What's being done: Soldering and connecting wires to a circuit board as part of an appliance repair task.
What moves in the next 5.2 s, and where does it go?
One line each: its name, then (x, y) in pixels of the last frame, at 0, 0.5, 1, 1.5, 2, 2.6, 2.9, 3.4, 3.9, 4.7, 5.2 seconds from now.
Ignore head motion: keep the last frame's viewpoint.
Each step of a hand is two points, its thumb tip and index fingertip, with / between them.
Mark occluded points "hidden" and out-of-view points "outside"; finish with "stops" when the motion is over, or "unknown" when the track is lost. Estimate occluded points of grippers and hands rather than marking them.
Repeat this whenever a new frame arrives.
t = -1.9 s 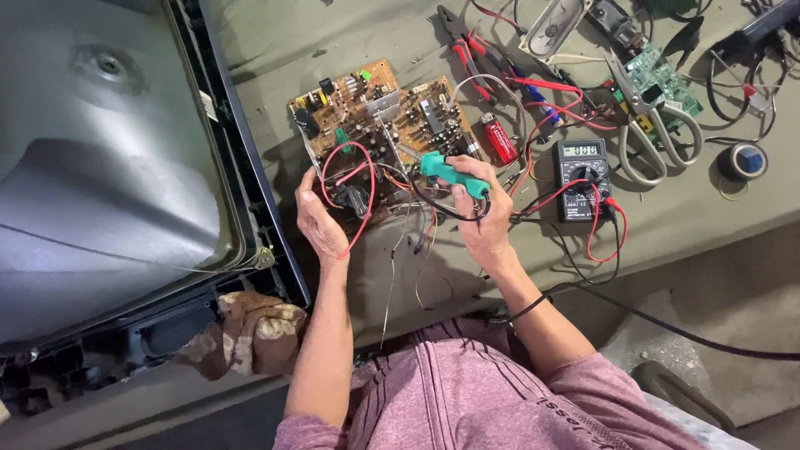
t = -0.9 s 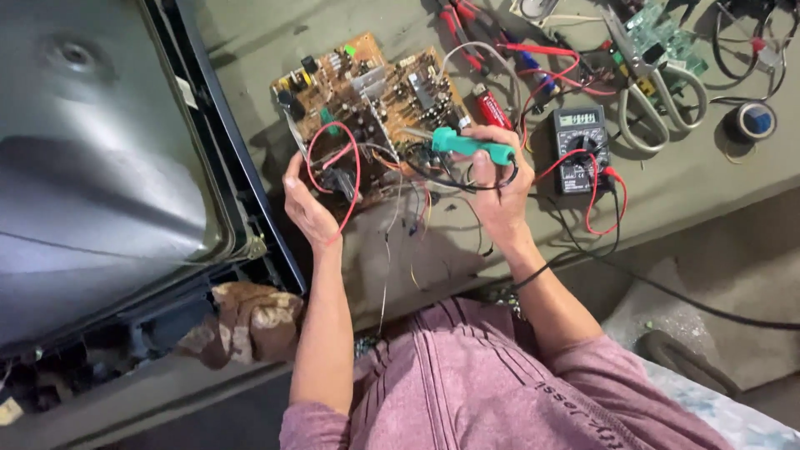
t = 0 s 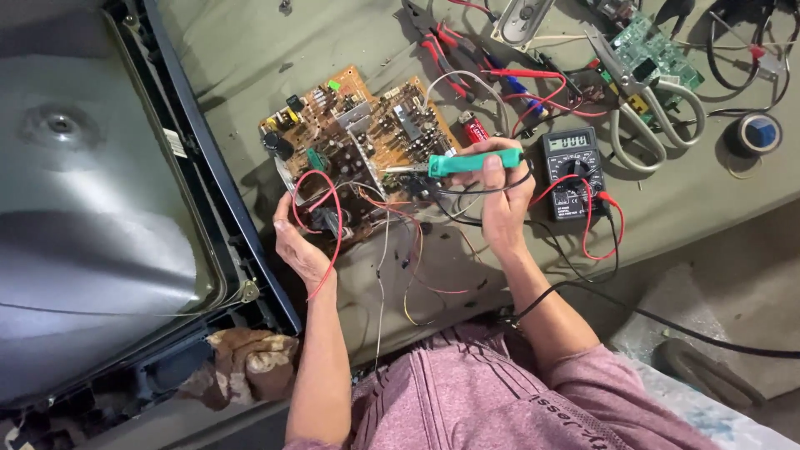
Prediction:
green-handled soldering iron: (459, 164) (466, 123) (460, 131) (467, 134) (424, 204) (314, 298) (223, 274) (202, 183) (232, 173) (257, 170) (258, 169)
left hand: (275, 221)/(291, 193) (276, 218)/(291, 190) (278, 224)/(293, 198) (278, 221)/(286, 195) (296, 295)/(304, 276) (337, 327)/(339, 296) (247, 283)/(232, 266) (203, 177)/(189, 173) (234, 175)/(228, 166) (263, 172)/(249, 163) (263, 172)/(250, 161)
right hand: (494, 155)/(478, 148) (497, 98)/(478, 109) (486, 107)/(469, 115) (501, 114)/(484, 114) (447, 270)/(441, 218) (353, 365)/(337, 330) (397, 192)/(381, 163) (385, 120)/(374, 109) (379, 133)/(368, 121) stops

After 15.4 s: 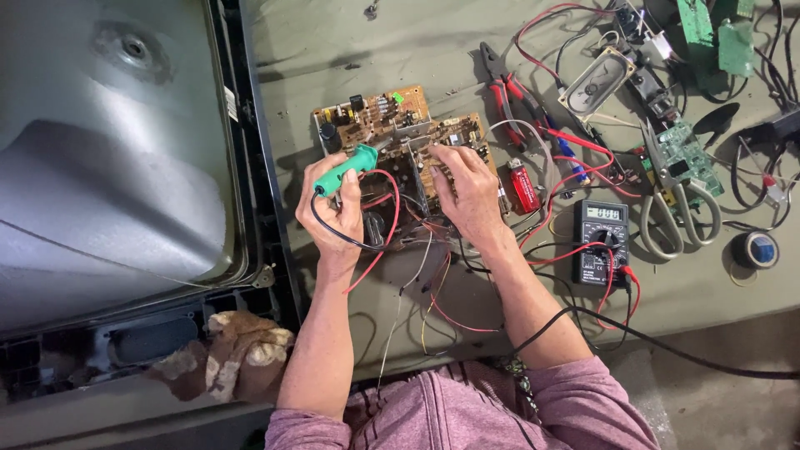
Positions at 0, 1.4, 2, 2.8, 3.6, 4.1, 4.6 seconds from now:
green-handled soldering iron: (351, 166) (353, 166) (354, 167) (350, 167) (362, 238) (429, 288) (504, 238)
left hand: (347, 170)/(343, 160) (348, 169)/(347, 159) (349, 170)/(344, 159) (344, 172)/(340, 161) (383, 275)/(360, 251) (408, 347)/(396, 300) (351, 346)/(341, 327)
right hand: (434, 168)/(429, 154) (435, 166)/(430, 152) (433, 166)/(430, 153) (434, 167)/(431, 154) (415, 256)/(407, 222) (425, 253)/(426, 241) (511, 225)/(513, 196)

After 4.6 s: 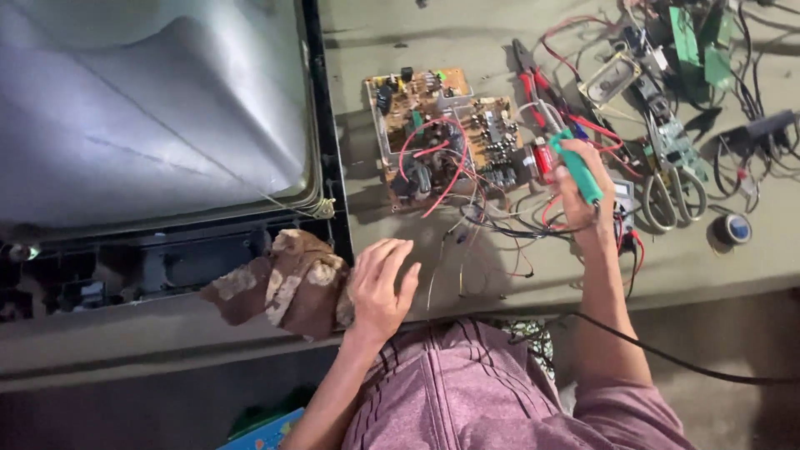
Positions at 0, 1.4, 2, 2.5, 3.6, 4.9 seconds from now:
green-handled soldering iron: (571, 157) (540, 140) (545, 152) stops
left hand: (418, 262)/(411, 243) (420, 259)/(415, 247) (421, 260)/(419, 249) (402, 262)/(401, 246) (414, 215)/(421, 209) (401, 202)/(414, 198)
right hand: (561, 166)/(564, 142) (556, 151)/(530, 136) (662, 110)/(663, 78) (470, 165)/(461, 139) (429, 215)/(424, 206) (432, 193)/(428, 198)

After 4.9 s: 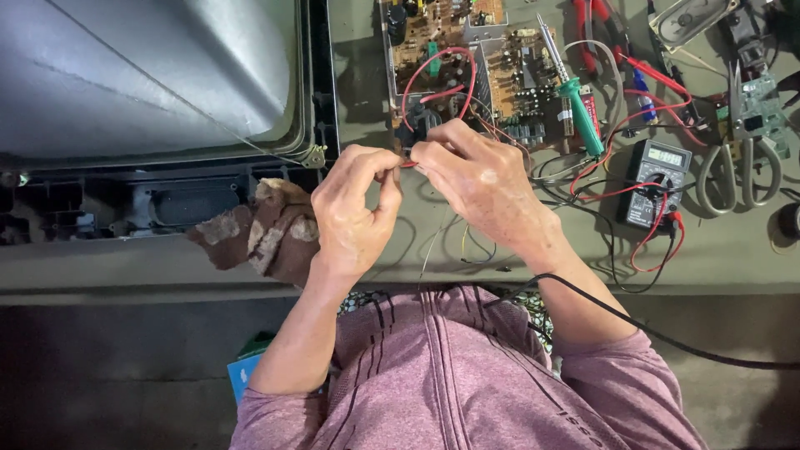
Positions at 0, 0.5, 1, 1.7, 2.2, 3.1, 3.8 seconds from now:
short thin red wire piece: (408, 164) (406, 168) (406, 168) (403, 168) (402, 172) (398, 177) (389, 181)
left hand: (386, 163)/(399, 161) (387, 161)/(397, 169) (403, 170)/(400, 170) (394, 172)/(397, 186) (389, 168)/(398, 189) (391, 181)/(394, 202) (386, 184)/(385, 208)
right hand: (426, 155)/(420, 160) (420, 161)/(413, 166) (418, 166)/(414, 170) (421, 168)/(422, 176) (421, 167)/(418, 175) (411, 179)/(408, 180) (401, 180)/(393, 183)

